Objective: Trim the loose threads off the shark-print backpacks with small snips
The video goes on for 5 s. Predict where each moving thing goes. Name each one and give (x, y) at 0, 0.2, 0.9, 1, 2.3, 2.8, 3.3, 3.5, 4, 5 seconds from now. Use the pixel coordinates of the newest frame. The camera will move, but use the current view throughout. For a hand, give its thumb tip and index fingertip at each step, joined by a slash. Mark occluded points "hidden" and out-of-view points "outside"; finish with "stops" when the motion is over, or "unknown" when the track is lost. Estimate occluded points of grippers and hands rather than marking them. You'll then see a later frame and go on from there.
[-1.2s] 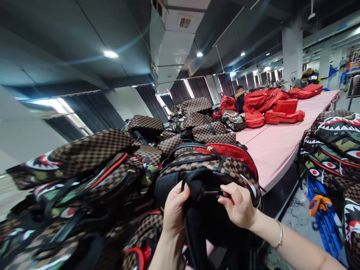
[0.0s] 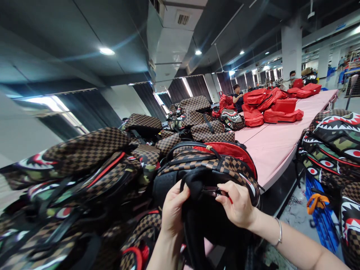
checkered camo shark-print backpack: (207, 197) (207, 197) (207, 195) (207, 194) (203, 195) (220, 200) (230, 198) (226, 198) (243, 236) (234, 238)
small thread snips with red cloth: (217, 191) (217, 192) (220, 190) (220, 192) (245, 180) (251, 153) (253, 151) (252, 156) (238, 160) (211, 220)
left hand: (194, 186)/(194, 182) (193, 186)/(194, 182) (194, 185)/(194, 183) (194, 185)/(195, 184) (201, 202)/(200, 184) (177, 212)/(162, 201) unknown
right hand: (219, 198)/(217, 189) (219, 199)/(216, 189) (223, 196)/(220, 191) (223, 194)/(221, 196) (236, 189)/(242, 174) (244, 155)/(246, 156) (246, 150)/(248, 153) (247, 154)/(249, 156) (233, 161)/(236, 163) (212, 226)/(211, 222)

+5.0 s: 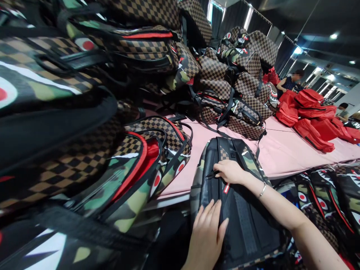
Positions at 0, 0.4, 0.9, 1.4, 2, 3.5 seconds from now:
checkered camo shark-print backpack: (236, 204) (237, 202) (234, 199) stops
small thread snips with red cloth: (217, 171) (215, 170) (213, 173) (209, 165) (213, 176) (215, 177)
left hand: (224, 221)/(223, 203) (207, 190)/(201, 188) (201, 184)/(195, 181) (202, 185)/(196, 181) (203, 184)/(197, 179) (205, 177)/(206, 180)
right hand: (215, 176)/(215, 173) (213, 174)/(214, 170) (211, 172)/(214, 171) (208, 161)/(210, 170) (213, 175)/(215, 175) (215, 175)/(218, 173)

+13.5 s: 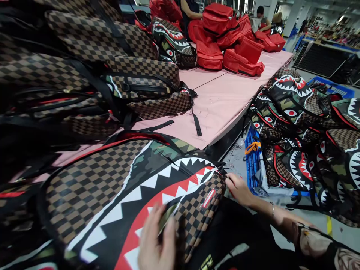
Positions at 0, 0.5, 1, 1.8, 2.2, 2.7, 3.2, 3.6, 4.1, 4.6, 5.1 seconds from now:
checkered camo shark-print backpack: (132, 202) (135, 202) (129, 201) (129, 199) (126, 199) (127, 201) (127, 210) stops
small thread snips with red cloth: (225, 175) (220, 194) (239, 178) (226, 195) (229, 193) (223, 193) (224, 211) (213, 216) (209, 211) (223, 184) (217, 189)
left hand: (173, 222)/(166, 206) (213, 205)/(202, 189) (218, 191)/(218, 189) (210, 182)/(211, 187) (212, 185)/(213, 187) (212, 185)/(212, 189) (191, 204)/(195, 213) (196, 206)/(200, 213) (192, 211)/(196, 214) (204, 225)/(205, 220) (203, 209)/(203, 208)
right hand: (226, 178)/(224, 178) (221, 199)/(225, 198) (236, 181)/(234, 178) (224, 198)/(224, 196) (228, 195)/(231, 195) (220, 195)/(222, 194) (224, 208)/(223, 220) (213, 213)/(214, 228) (211, 211)/(212, 224) (224, 186)/(222, 182) (219, 187)/(217, 185)

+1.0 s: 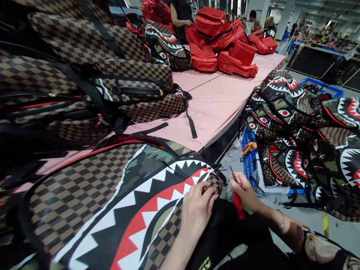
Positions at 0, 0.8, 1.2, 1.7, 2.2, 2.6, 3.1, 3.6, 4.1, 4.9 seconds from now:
checkered camo shark-print backpack: (121, 206) (120, 204) (118, 204) (118, 206) (119, 215) (120, 217) (117, 218) (118, 217) (119, 216) (119, 219)
small thread snips with red cloth: (234, 178) (222, 195) (225, 194) (219, 194) (219, 212) (209, 217) (205, 213) (218, 185) (212, 190) (208, 196)
left hand: (214, 192)/(214, 190) (205, 184)/(207, 189) (208, 187)/(209, 188) (208, 186)/(208, 191) (186, 206)/(190, 216) (192, 209)/(196, 216) (187, 213)/(191, 217) (200, 227)/(200, 222) (199, 211)/(199, 210) (196, 210)/(198, 211)
right hand: (231, 181)/(230, 178) (220, 199)/(220, 196) (224, 196)/(227, 196) (216, 196)/(218, 195) (220, 208)/(219, 221) (209, 214)/(210, 230) (207, 212)/(208, 226) (220, 187)/(218, 183) (214, 189)/(213, 186) (209, 194)/(208, 192)

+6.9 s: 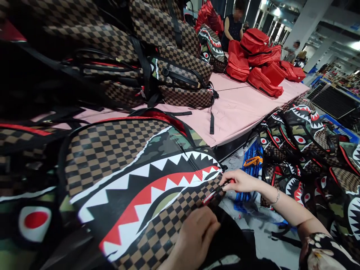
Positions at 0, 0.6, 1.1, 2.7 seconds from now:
small thread snips with red cloth: (219, 189) (227, 176) (226, 176) (216, 186)
left hand: (214, 221)/(214, 230) (205, 191)/(203, 200) (204, 191)/(205, 199) (188, 195)/(189, 195)
right hand: (221, 190)/(220, 187) (224, 185)/(224, 183) (223, 185)/(223, 183) (215, 193)/(215, 191)

